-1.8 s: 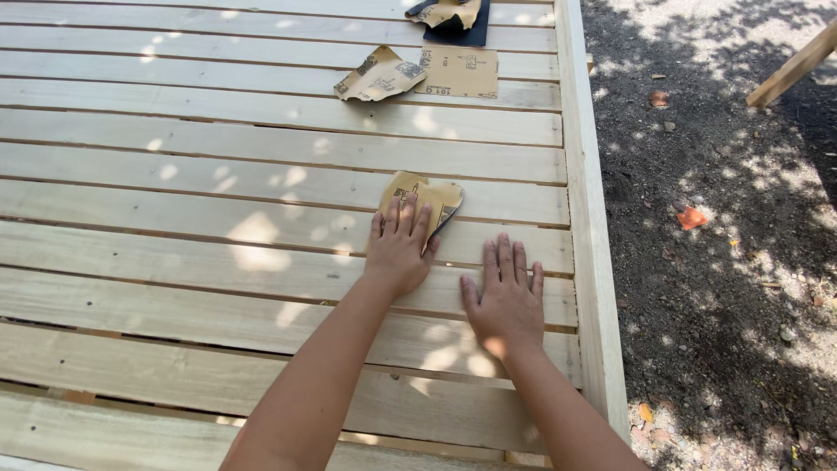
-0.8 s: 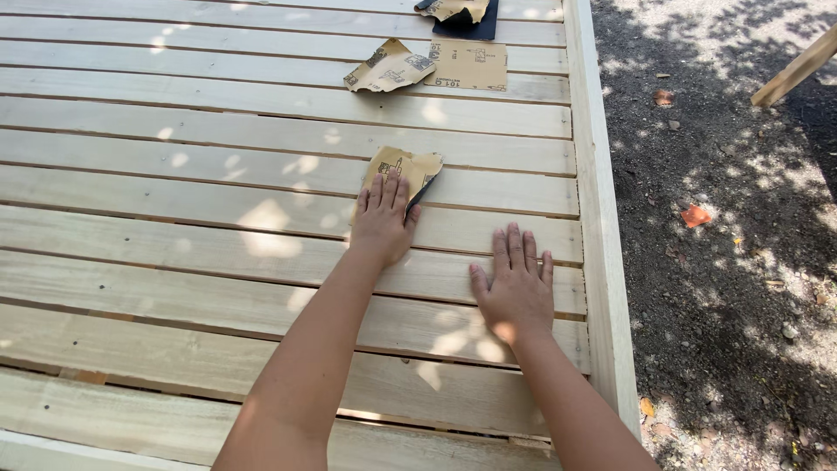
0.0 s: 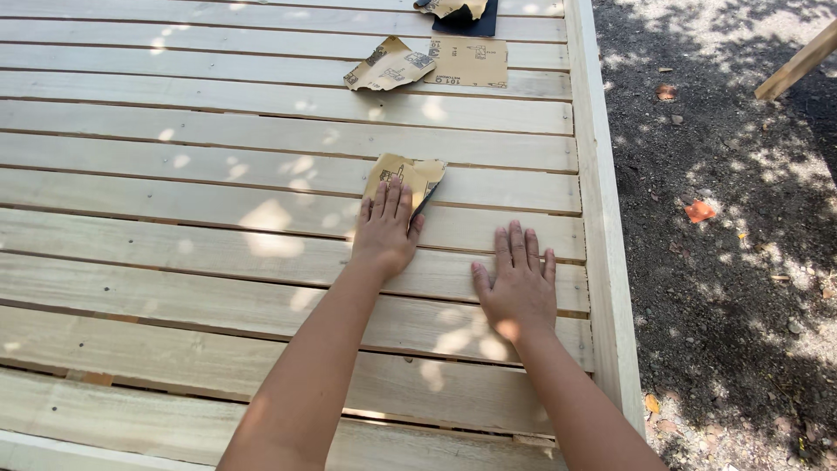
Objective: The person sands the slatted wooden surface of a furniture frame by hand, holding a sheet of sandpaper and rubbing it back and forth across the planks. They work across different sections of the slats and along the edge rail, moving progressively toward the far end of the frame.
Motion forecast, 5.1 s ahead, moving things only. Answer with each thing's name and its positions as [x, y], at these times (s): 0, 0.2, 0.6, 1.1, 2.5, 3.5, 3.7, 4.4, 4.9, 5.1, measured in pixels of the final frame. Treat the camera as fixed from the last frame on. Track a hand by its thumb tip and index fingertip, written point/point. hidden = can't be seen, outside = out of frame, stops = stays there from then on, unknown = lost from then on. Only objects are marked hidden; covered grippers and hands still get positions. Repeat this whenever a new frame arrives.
creased tan sandpaper sheet: [402, 190] [394, 260] [401, 159] [392, 246] [427, 283] [397, 215] [395, 178] [406, 171] [421, 266] [433, 192]
left hand: [420, 217]/[402, 184] [410, 296]/[395, 253] [425, 177]/[406, 146] [413, 286]/[403, 245] [448, 324]/[433, 276] [417, 242]/[403, 207] [420, 204]/[403, 172] [428, 196]/[417, 166] [436, 300]/[427, 258] [451, 220]/[441, 187]

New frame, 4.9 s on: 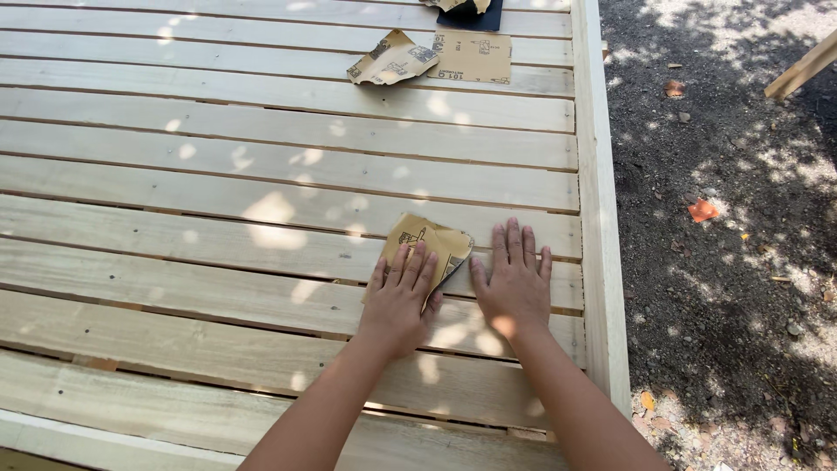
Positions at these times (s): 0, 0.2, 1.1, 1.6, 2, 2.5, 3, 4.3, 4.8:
creased tan sandpaper sheet: [424, 255] [438, 182] [472, 219] [482, 261] [474, 236] [474, 191] [474, 216] [468, 253] [450, 242]
left hand: [438, 289]/[431, 248] [455, 211]/[446, 177] [441, 225]/[451, 222] [409, 246]/[400, 209] [406, 227]/[393, 189] [400, 223]/[386, 188] [404, 227]/[390, 192] [401, 232]/[389, 198] [390, 228]/[378, 194]
right hand: [474, 261]/[501, 225] [475, 261]/[501, 225] [496, 251]/[474, 237] [440, 296]/[445, 256] [423, 254]/[438, 216] [418, 201]/[438, 166] [423, 226]/[441, 190] [420, 273]/[430, 233] [402, 255]/[410, 220]

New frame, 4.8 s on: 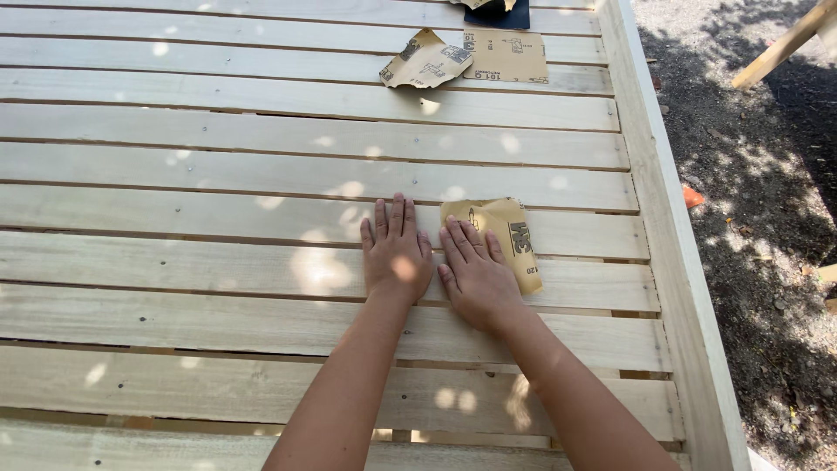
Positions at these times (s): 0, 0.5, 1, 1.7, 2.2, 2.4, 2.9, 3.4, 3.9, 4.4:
creased tan sandpaper sheet: [490, 246] [458, 210] [467, 206] [512, 196] [530, 190] [582, 199] [461, 184] [571, 191] [528, 186] [442, 234]
left hand: [423, 235]/[406, 200] [412, 227]/[393, 200] [412, 229]/[390, 198] [411, 231]/[391, 198] [407, 230]/[382, 191] [409, 231]/[387, 190] [407, 229]/[385, 189] [408, 232]/[389, 193] [404, 231]/[384, 192] [401, 223]/[383, 187]
right hand: [442, 263]/[444, 225] [419, 230]/[417, 202] [451, 251]/[442, 214] [502, 229]/[485, 206] [518, 215]/[512, 202] [567, 219]/[561, 207] [463, 224]/[442, 203] [552, 223]/[545, 210] [523, 225]/[509, 205] [427, 277]/[414, 262]

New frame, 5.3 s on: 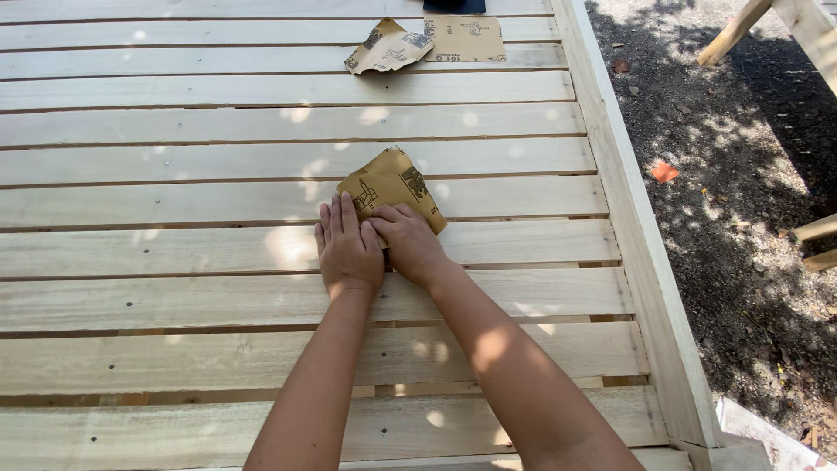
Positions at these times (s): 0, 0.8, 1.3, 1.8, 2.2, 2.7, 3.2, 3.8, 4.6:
creased tan sandpaper sheet: [391, 196] [389, 197] [519, 220] [544, 233] [424, 233] [589, 233] [403, 231] [452, 236] [470, 196]
left hand: [366, 222]/[342, 193] [364, 224]/[340, 192] [356, 224]/[339, 193] [364, 233]/[346, 202] [365, 231]/[347, 198] [368, 231]/[344, 196] [360, 230]/[338, 198] [368, 230]/[347, 200] [392, 232]/[376, 201]
right hand: [383, 236]/[368, 223] [378, 245]/[367, 226] [509, 259]/[500, 242] [529, 269]/[519, 257] [411, 275]/[401, 266] [575, 258]/[573, 254] [393, 281]/[376, 266] [438, 284]/[423, 264] [415, 210]/[430, 171]

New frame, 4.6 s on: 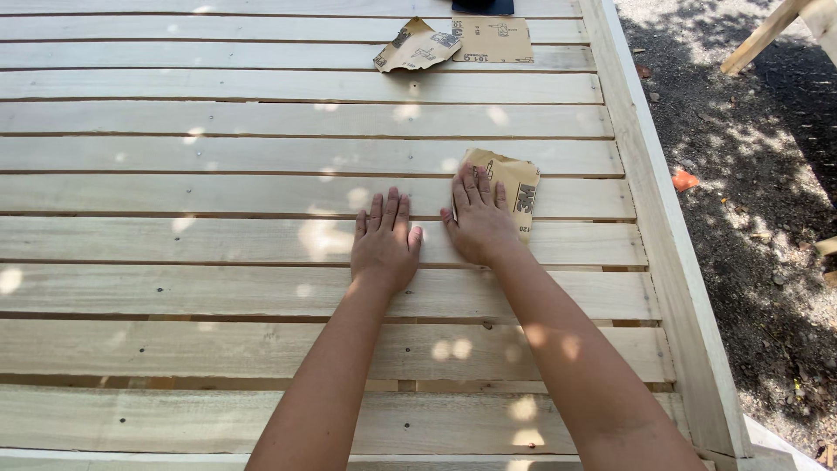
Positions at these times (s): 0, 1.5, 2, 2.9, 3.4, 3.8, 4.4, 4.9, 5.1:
creased tan sandpaper sheet: [496, 195] [467, 243] [455, 149] [464, 181] [458, 188] [454, 241] [446, 162] [459, 222] [452, 142]
left hand: [417, 228]/[401, 197] [403, 216]/[383, 186] [407, 219]/[386, 187] [405, 219]/[390, 189] [405, 218]/[390, 190] [397, 214]/[381, 185] [399, 217]/[390, 186] [396, 215]/[384, 183] [396, 214]/[386, 180]
right hand: [440, 207]/[456, 169] [423, 269]/[431, 228] [405, 162]/[421, 128] [413, 195]/[427, 158] [413, 204]/[424, 167] [406, 270]/[414, 225] [397, 172]/[412, 137] [411, 241]/[419, 201] [403, 157]/[420, 124]

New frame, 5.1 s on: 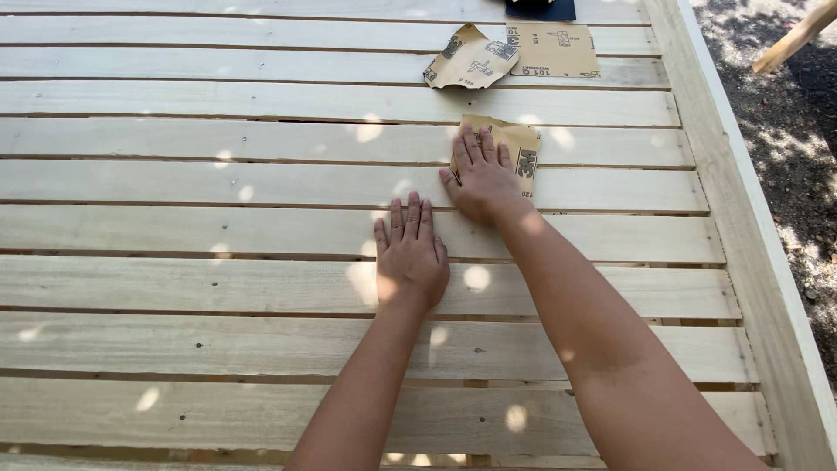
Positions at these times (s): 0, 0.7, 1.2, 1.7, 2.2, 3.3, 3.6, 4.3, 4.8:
creased tan sandpaper sheet: [496, 158] [506, 220] [513, 295] [503, 155] [522, 330] [487, 227] [484, 151] [488, 175] [495, 302]
left hand: [435, 237]/[423, 200] [441, 239]/[424, 201] [439, 236]/[425, 194] [440, 244]/[427, 203] [444, 233]/[412, 197] [414, 238]/[393, 201] stops
right hand: [442, 174]/[459, 136] [455, 239]/[464, 196] [459, 318]/[468, 265] [449, 170]/[464, 133] [467, 358]/[474, 301] [435, 247]/[444, 200] [427, 163]/[446, 127] [434, 191]/[448, 152] [446, 332]/[451, 279]

